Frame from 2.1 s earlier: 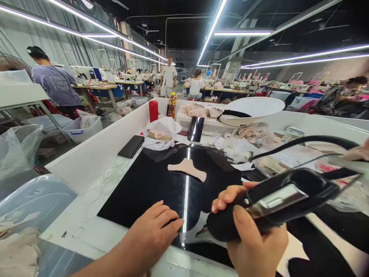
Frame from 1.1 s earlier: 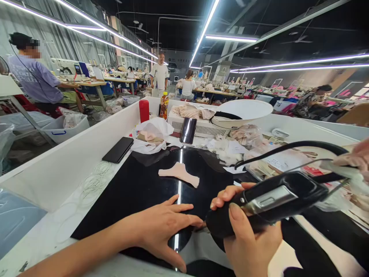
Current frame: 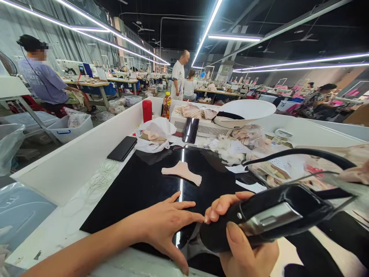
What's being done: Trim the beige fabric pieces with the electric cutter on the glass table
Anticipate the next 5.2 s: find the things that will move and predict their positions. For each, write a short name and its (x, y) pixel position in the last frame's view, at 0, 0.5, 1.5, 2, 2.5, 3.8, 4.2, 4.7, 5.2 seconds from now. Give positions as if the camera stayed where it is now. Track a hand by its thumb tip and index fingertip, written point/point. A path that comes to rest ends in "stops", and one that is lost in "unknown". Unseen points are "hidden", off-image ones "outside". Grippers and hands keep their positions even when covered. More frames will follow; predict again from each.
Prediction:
black electric cutter: (266, 218) (253, 223) (283, 201) (270, 202) (272, 210) (276, 211) (274, 212) (288, 226) (299, 232)
sheer beige fabric piece: (195, 248) (188, 249) (195, 225) (193, 226) (193, 225) (194, 222) stops
left hand: outside/(210, 221) outside/(214, 223) (182, 203)/(187, 198) (197, 271)/(205, 222) (195, 269)/(206, 224) (195, 259)/(206, 222) (195, 260)/(208, 224) stops
right hand: (227, 214)/(237, 198) (222, 221)/(230, 202) (246, 194)/(263, 187) (235, 196)/(249, 193) (237, 202)/(251, 194) (237, 205)/(253, 194) (235, 206)/(252, 196) (245, 216)/(258, 204) (254, 227)/(261, 209)

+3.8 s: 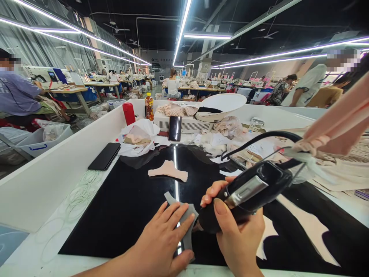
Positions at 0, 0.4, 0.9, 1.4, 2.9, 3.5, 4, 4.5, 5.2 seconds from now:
black electric cutter: (245, 195) (243, 196) (254, 207) (258, 208) (253, 201) (253, 201) (251, 200) (249, 207) (239, 221)
sheer beige fabric piece: (184, 219) (184, 220) (185, 220) (185, 218) (193, 230) (192, 229) (192, 225) (192, 226) (191, 228)
left hand: (188, 255)/(195, 216) (187, 257)/(197, 218) (188, 258)/(197, 217) (187, 256)/(198, 216) (190, 250)/(201, 231) (186, 243)/(199, 230) (188, 260)/(202, 240) (189, 267)/(201, 239) outside/(204, 236)
right hand: (213, 195)/(227, 183) (213, 197)/(226, 184) (220, 205)/(231, 191) (226, 213)/(233, 195) (224, 203)/(236, 188) (223, 199)/(238, 187) (222, 199)/(237, 186) (222, 205)/(234, 191) (215, 218)/(226, 198)

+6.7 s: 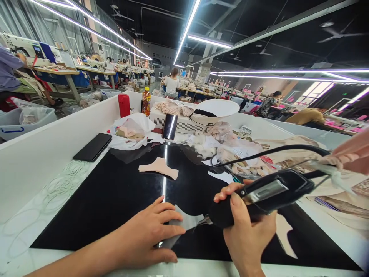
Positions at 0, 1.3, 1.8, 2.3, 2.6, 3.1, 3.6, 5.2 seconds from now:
black electric cutter: (261, 198) (254, 173) (256, 170) stops
sheer beige fabric piece: (182, 224) (178, 224) (171, 219) (157, 193) (157, 167) (158, 166) (162, 167) (159, 167)
left hand: (174, 265)/(189, 236) (165, 218)/(167, 219) (167, 215)/(165, 216) (155, 188)/(155, 181) (154, 165)/(153, 163) (157, 166)/(154, 163) (157, 165)/(157, 168) (220, 237)/(226, 236)
right hand: (230, 190)/(245, 185) (242, 188)/(260, 178) (175, 203)/(170, 192) (167, 192)/(165, 194) (165, 167)/(162, 170) (166, 165)/(163, 170) (172, 207)/(170, 207) (250, 215)/(244, 218)

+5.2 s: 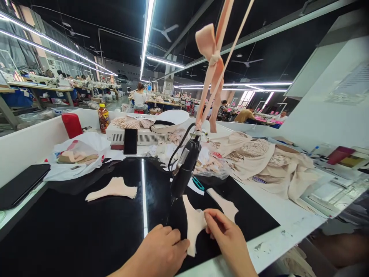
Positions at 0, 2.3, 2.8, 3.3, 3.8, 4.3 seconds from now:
sheer beige fabric piece: (195, 222) (135, 262) (128, 259) outside (116, 264) (117, 258)
left hand: (182, 248)/(188, 245) (136, 236)/(129, 242) (131, 235)/(123, 240) (131, 255)/(127, 255) (122, 236)/(119, 240) (117, 240)/(120, 233)

